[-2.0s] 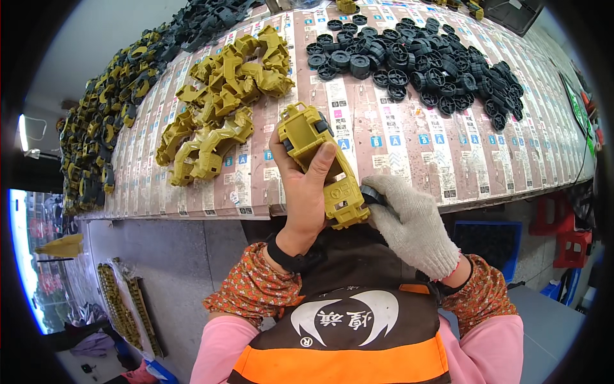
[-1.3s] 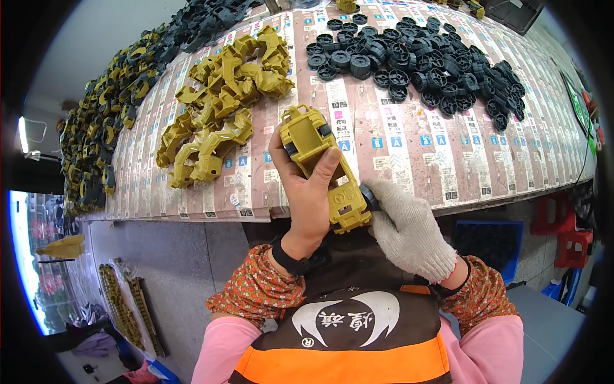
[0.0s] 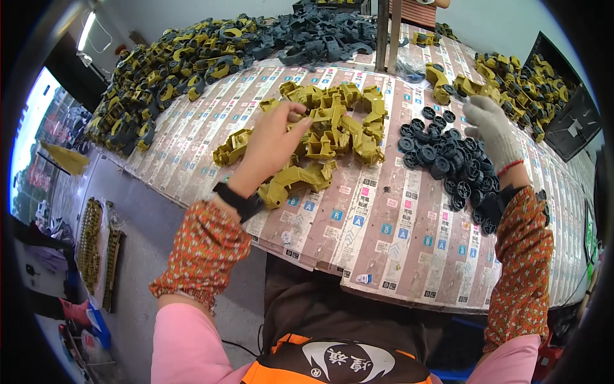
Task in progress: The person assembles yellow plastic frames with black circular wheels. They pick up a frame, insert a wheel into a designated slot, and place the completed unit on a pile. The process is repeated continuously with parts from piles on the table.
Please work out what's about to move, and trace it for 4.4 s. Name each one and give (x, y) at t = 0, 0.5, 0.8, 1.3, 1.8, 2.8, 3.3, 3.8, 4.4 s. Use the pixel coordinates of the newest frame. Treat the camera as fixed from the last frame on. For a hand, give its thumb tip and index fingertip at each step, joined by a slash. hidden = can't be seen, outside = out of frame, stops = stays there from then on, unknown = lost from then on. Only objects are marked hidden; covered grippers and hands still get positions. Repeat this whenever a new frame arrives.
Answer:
yellow plastic toy car frame: (324, 125) (328, 99) (354, 186) (367, 248) (377, 267) (385, 278) (379, 260) (373, 242) (377, 244)
black plastic wheel: hidden hidden hidden (417, 223) (410, 239) (414, 261) (403, 236) (386, 205) (391, 208)
black plastic wheel: hidden hidden hidden hidden hidden hidden hidden (429, 236) (400, 273)
left hand: (307, 123)/(300, 112) (328, 98)/(321, 78) (324, 149)/(356, 147) (368, 222)/(385, 221) (391, 251)/(386, 226) (399, 275)/(390, 230) (394, 245)/(388, 222) (381, 226)/(379, 212) (393, 237)/(374, 211)
right hand: (466, 105)/(467, 99) (469, 163)/(466, 160) (439, 168)/(440, 157) (422, 227)/(413, 214) (413, 248)/(410, 230) (416, 272)/(419, 264) (473, 192)/(468, 182) (432, 241)/(436, 229) (401, 285)/(406, 266)

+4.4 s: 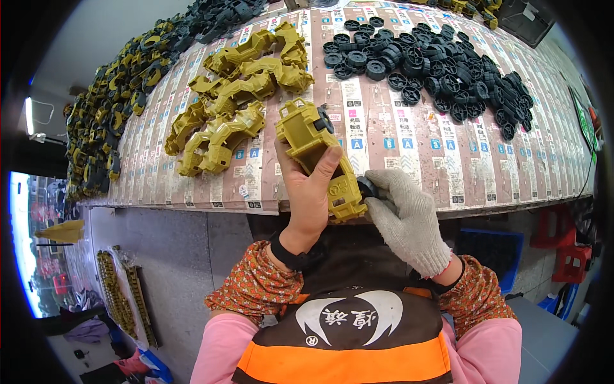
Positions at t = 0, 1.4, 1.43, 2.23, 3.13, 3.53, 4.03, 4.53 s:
yellow plastic toy car frame: (321, 161) (363, 157) (359, 158) (370, 194) (378, 203) (372, 187) (351, 178) (342, 166)
black plastic wheel: (325, 120) (370, 196) (359, 195) hidden hidden hidden hidden hidden
black plastic wheel: (366, 187) (332, 122) (330, 118) (361, 146) (370, 166) (363, 145) (332, 130) hidden
black plastic wheel: hidden hidden hidden (415, 151) (412, 179) (403, 150) (371, 129) (349, 115)
black plastic wheel: hidden hidden hidden hidden hidden hidden (459, 94) (393, 177)
left hand: (338, 150)/(310, 131) (347, 129)/(362, 112) (342, 126)/(361, 113) (388, 164)/(379, 143) (400, 200)/(381, 148) (397, 171)/(377, 131) (359, 141)/(359, 132) (342, 130)/(354, 132)
right hand: (372, 201)/(370, 178) (436, 171)/(431, 161) (445, 168)/(443, 155) (418, 157)/(416, 141) (415, 184)/(414, 167) (466, 101)/(464, 112) (459, 91)/(466, 94) (396, 185)/(400, 172)

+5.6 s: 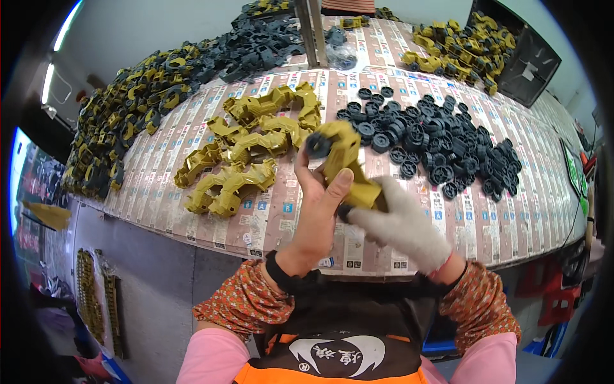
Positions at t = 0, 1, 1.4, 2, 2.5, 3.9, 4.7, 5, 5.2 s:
yellow plastic toy car frame: (347, 168) (393, 66) stops
yellow plastic toy car frame: (308, 105) (314, 103) (321, 112) (352, 224) (339, 234) (354, 247) (377, 254) (371, 251) (372, 256)
black plastic wheel: hidden hidden hidden (378, 188) (386, 201) (379, 222) (404, 241) (398, 225) (396, 232)
left hand: (345, 170)/(314, 141) (325, 114)/(306, 109) (347, 154)/(325, 127) (344, 236)/(341, 203) (332, 200)/(350, 201) (372, 245)/(352, 211) (388, 262)/(378, 226) (387, 240)/(379, 211) (387, 249)/(379, 217)
right hand: (354, 213)/(369, 194) (405, 136)/(404, 127) (386, 145)/(384, 138) (371, 194)/(377, 181) (386, 212)/(387, 188) (382, 233)/(384, 216) (410, 256)/(398, 231) (412, 251)/(407, 223) (408, 261)/(403, 230)

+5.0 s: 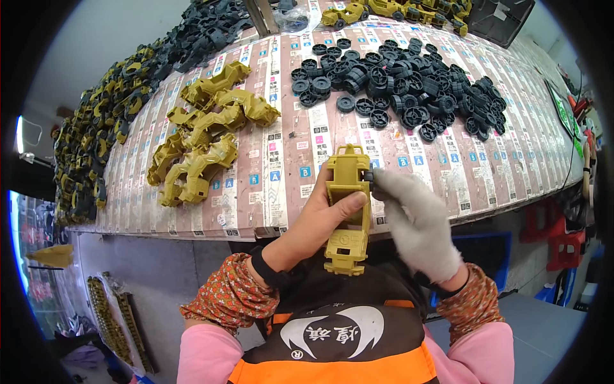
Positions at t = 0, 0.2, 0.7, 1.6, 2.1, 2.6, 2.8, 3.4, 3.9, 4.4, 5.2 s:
yellow plastic toy car frame: (348, 209) (351, 215) (327, 181) (311, 171) (332, 180) (346, 202) (356, 192) (337, 179) (344, 196) (340, 215) (346, 220)
black plastic wheel: (370, 176) (369, 184) (342, 148) (314, 133) hidden hidden hidden (343, 214) (339, 231) hidden hidden
black plastic wheel: hidden hidden (411, 116) (352, 201) hidden hidden hidden (294, 164) (310, 165) (320, 178) (336, 184)
black plastic wheel: hidden hidden hidden hidden hidden hidden hidden (427, 132) (411, 150) (366, 167) (371, 189)
left hand: (362, 194)/(350, 165) (365, 204)/(352, 171) (337, 166)/(322, 143) (316, 154)/(301, 139) (350, 180)/(310, 140) (360, 205)/(359, 160) (326, 177)/(336, 141) (285, 136)/(307, 134) (318, 151)/(323, 142) (341, 173)/(336, 155) (369, 204)/(348, 169)
right hand: (392, 203)/(379, 172) (389, 214)/(375, 181) (417, 113)/(427, 112) (358, 212)/(356, 191) (359, 230)/(348, 212) (376, 189)/(371, 152) (390, 196)/(390, 169) (433, 130)/(437, 123) (413, 153)/(418, 143) (367, 175)/(368, 157) (379, 191)/(374, 185)

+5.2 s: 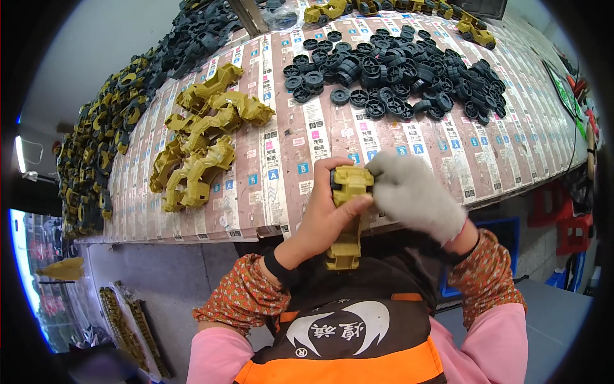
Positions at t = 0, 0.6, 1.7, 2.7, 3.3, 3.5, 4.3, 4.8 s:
yellow plastic toy car frame: (347, 215) (315, 191) (314, 180) (325, 3) stops
yellow plastic toy car frame: (241, 105) (241, 105) (241, 105) (239, 105) (230, 99) (256, 138) (306, 190) (322, 191)
black plastic wheel: (334, 179) (286, 136) (261, 165) hidden hidden hidden hidden hidden
black plastic wheel: (370, 182) (314, 144) hidden hidden hidden hidden hidden hidden
black plastic wheel: hidden hidden hidden hidden (365, 99) (361, 99) (324, 152) (346, 173)
left hand: (369, 198)/(346, 163) (282, 143)/(311, 147) (304, 159)/(259, 131) (232, 122)/(226, 94) (194, 72)/(225, 63) (216, 106)/(256, 99) (315, 177)/(297, 152) (341, 194)/(304, 152)
right hand: (378, 183)/(373, 178) (389, 130)/(390, 123) (332, 231)/(339, 195) (335, 41)/(337, 39) (370, 95)/(372, 91) (368, 96)/(370, 89) (330, 166)/(326, 145) (353, 180)/(342, 160)

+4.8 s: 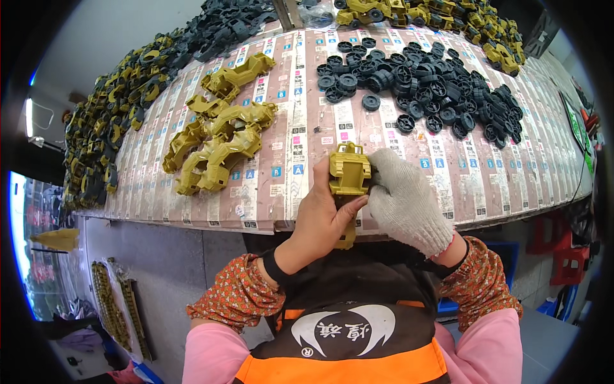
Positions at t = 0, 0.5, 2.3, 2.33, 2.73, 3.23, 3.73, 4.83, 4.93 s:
yellow plastic toy car frame: (347, 192) (333, 188) (370, 192) (372, 188) (336, 178) (339, 193) (356, 209) (368, 207) (370, 209)
black plastic wheel: (371, 177) (351, 155) hidden hidden hidden hidden hidden hidden hidden
black plastic wheel: hidden (405, 120) hidden hidden hidden hidden (337, 167) (349, 179) (351, 179)
black plastic wheel: hidden hidden hidden hidden hidden (432, 132) (380, 163) (389, 165) (389, 166)
left hand: (365, 197)/(332, 151) (337, 163)/(335, 154) (327, 170)/(334, 136) (311, 157)/(328, 130) (297, 138)/(333, 133) (329, 154)/(347, 157) (365, 181)/(350, 152) (380, 194)/(356, 152) (382, 197)/(358, 155)
right hand: (378, 185)/(369, 164) (408, 122)/(406, 112) (401, 192)/(400, 173) (406, 186)/(406, 174) (426, 142)/(429, 137) (434, 131)/(441, 123) (384, 173)/(382, 153) (392, 176)/(390, 160) (393, 175)/(391, 159)

